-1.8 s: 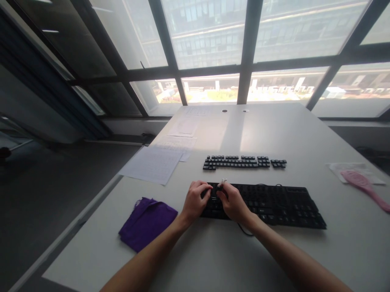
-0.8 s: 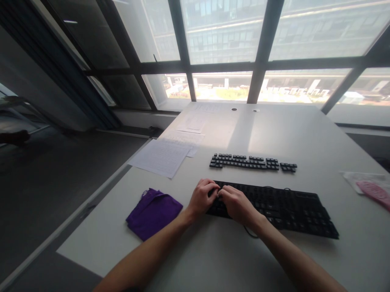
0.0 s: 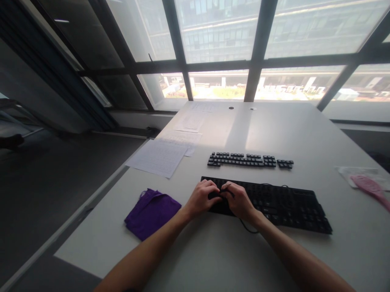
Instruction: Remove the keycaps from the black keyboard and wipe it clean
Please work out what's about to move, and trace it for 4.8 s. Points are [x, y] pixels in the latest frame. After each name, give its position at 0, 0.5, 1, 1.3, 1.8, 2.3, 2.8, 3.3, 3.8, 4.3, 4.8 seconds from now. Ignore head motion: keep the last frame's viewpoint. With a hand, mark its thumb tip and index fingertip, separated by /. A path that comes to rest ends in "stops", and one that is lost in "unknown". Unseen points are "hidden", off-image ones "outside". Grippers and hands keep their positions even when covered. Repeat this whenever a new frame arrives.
black wire keycap puller: [224, 190] [226, 188] [227, 190] [226, 186] [230, 180] [233, 177] [233, 177] [234, 176] [233, 176] [235, 176] [232, 180]
black keycap: hidden hidden hidden hidden [223, 187] [213, 183] [210, 183] [225, 165] stops
left hand: [221, 199]/[220, 195] [219, 195]/[218, 191] [218, 196]/[221, 190] [218, 196]/[221, 187] [220, 193]/[225, 190] [215, 186]/[216, 180] [209, 185]/[210, 183] [227, 168]/[227, 168] [224, 166]/[224, 166] [224, 166]/[223, 165] [220, 182]/[221, 183]
right hand: [224, 191]/[222, 195] [227, 188]/[225, 191] [225, 190]/[222, 194] [225, 189]/[223, 193] [227, 183]/[227, 186] [230, 180]/[230, 183] [230, 179]/[230, 183] [232, 179]/[231, 182] [231, 179]/[231, 182] [233, 178]/[232, 181] [231, 184]/[231, 187]

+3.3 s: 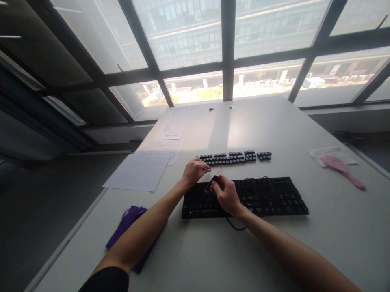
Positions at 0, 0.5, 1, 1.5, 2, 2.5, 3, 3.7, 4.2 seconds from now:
black wire keycap puller: [215, 178] [215, 178] [216, 178] [214, 183] [205, 196] [215, 188] [213, 189] [219, 178] [220, 177]
black keycap: hidden hidden hidden hidden hidden [210, 195] [210, 194] [205, 177] [211, 171]
left hand: [211, 171]/[210, 171] [208, 170]/[208, 170] [207, 169]/[207, 168] [203, 187]/[205, 187] [201, 199]/[209, 195] [210, 201]/[211, 195] [211, 200]/[209, 197] [206, 180]/[206, 177] [213, 173]/[213, 174]
right hand: [213, 182]/[214, 185] [212, 183]/[213, 185] [214, 181]/[214, 184] [214, 187]/[213, 191] [210, 199]/[207, 205] [214, 191]/[213, 194] [212, 192]/[211, 196] [216, 181]/[217, 184] [217, 180]/[217, 183]

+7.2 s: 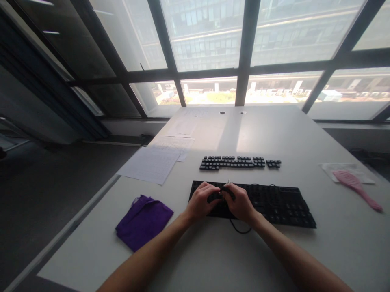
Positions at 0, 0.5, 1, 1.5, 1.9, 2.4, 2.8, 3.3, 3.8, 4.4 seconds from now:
black wire keycap puller: [225, 189] [231, 181] [233, 180] [232, 180] [231, 180] [233, 179] [231, 184] [230, 185] [221, 197] [231, 188]
black keycap: [220, 194] [221, 194] [223, 170] stops
left hand: [220, 199]/[221, 192] [219, 194]/[220, 192] [224, 172]/[225, 172] [222, 170]/[223, 169] [222, 170]/[222, 168] [218, 163]/[219, 161] [218, 187]/[223, 187] [219, 191]/[224, 192] [217, 199]/[225, 198] [226, 200]/[225, 198]
right hand: [224, 192]/[224, 195] [228, 184]/[228, 188] [230, 183]/[230, 187] [229, 183]/[229, 186] [229, 183]/[229, 187] [231, 182]/[231, 184] [230, 187]/[230, 191] [228, 188]/[229, 192] [227, 198]/[224, 205] [230, 192]/[229, 195]

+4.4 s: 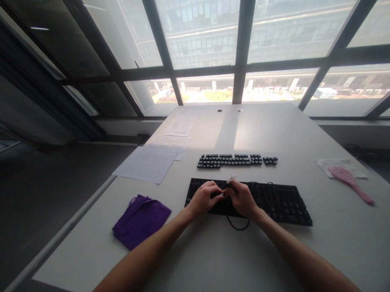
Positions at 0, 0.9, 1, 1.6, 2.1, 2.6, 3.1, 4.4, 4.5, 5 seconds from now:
black wire keycap puller: [228, 186] [230, 179] [230, 179] [231, 177] [236, 175] [235, 175] [236, 174] [237, 188] [234, 188] [234, 186]
black keycap: [223, 192] [224, 188] [224, 188] [224, 191] [224, 169] stops
left hand: [223, 198]/[223, 196] [221, 193]/[226, 191] [221, 193]/[225, 191] [221, 194]/[224, 192] [225, 171]/[225, 170] [224, 168]/[223, 167] [221, 168]/[221, 170] [228, 198]/[228, 195] [228, 197]/[229, 193] [227, 198]/[226, 191]
right hand: [227, 189]/[227, 193] [228, 183]/[228, 186] [228, 183]/[228, 185] [229, 181]/[229, 183] [234, 178]/[234, 182] [232, 178]/[232, 182] [234, 177]/[234, 181] [234, 190]/[232, 194] stops

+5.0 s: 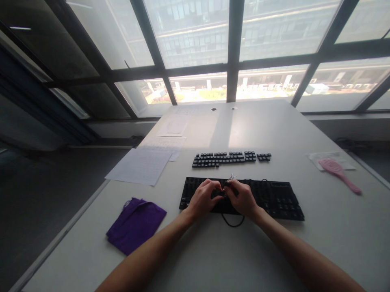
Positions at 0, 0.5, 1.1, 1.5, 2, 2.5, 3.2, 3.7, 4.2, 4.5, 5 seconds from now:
black wire keycap puller: [228, 184] [230, 179] [231, 177] [230, 178] [230, 178] [236, 175] [228, 183] [226, 187] [233, 184] [234, 181] [232, 179]
black keycap: [222, 191] [222, 189] [223, 167] [220, 165] stops
left hand: [222, 196]/[220, 190] [222, 192]/[221, 189] [224, 169]/[224, 169] [223, 168]/[222, 166] [222, 167]/[221, 164] [222, 162]/[221, 160] [220, 185]/[225, 186] [217, 194]/[224, 195] [228, 196]/[227, 193] [225, 195]/[227, 188] [225, 194]/[227, 190]
right hand: [226, 188]/[226, 190] [227, 183]/[227, 185] [229, 182]/[229, 184] [228, 182]/[228, 184] [228, 183]/[228, 185] [234, 177]/[233, 180] [228, 188]/[229, 192] [227, 193]/[226, 196] [231, 188]/[229, 191] [231, 185]/[231, 188] [230, 183]/[229, 185]

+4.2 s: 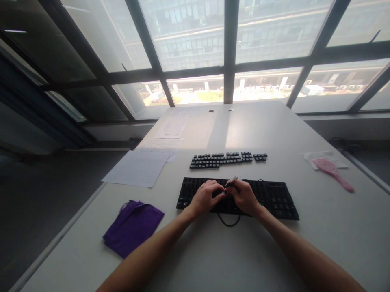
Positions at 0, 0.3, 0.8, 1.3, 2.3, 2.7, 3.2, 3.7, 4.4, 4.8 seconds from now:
black wire keycap puller: [230, 184] [230, 181] [229, 180] [233, 176] [238, 174] [236, 176] [235, 176] [239, 173] [225, 191] [229, 192]
black keycap: [224, 191] [223, 191] [222, 190] [220, 173] [222, 167] [219, 178] [222, 165] stops
left hand: [225, 196]/[224, 194] [223, 196]/[224, 188] [222, 194]/[224, 190] [220, 176]/[222, 173] [223, 168]/[223, 168] [218, 176]/[221, 177] [222, 166]/[223, 165] [221, 165]/[223, 164] [220, 190]/[225, 191] [224, 202]/[226, 199]
right hand: [228, 188]/[226, 191] [228, 185]/[228, 189] [227, 184]/[226, 185] [230, 180]/[230, 184] [235, 177]/[234, 182] [232, 178]/[232, 184] [231, 178]/[231, 184] [235, 174]/[235, 181] [226, 195]/[223, 199] [228, 194]/[226, 197]

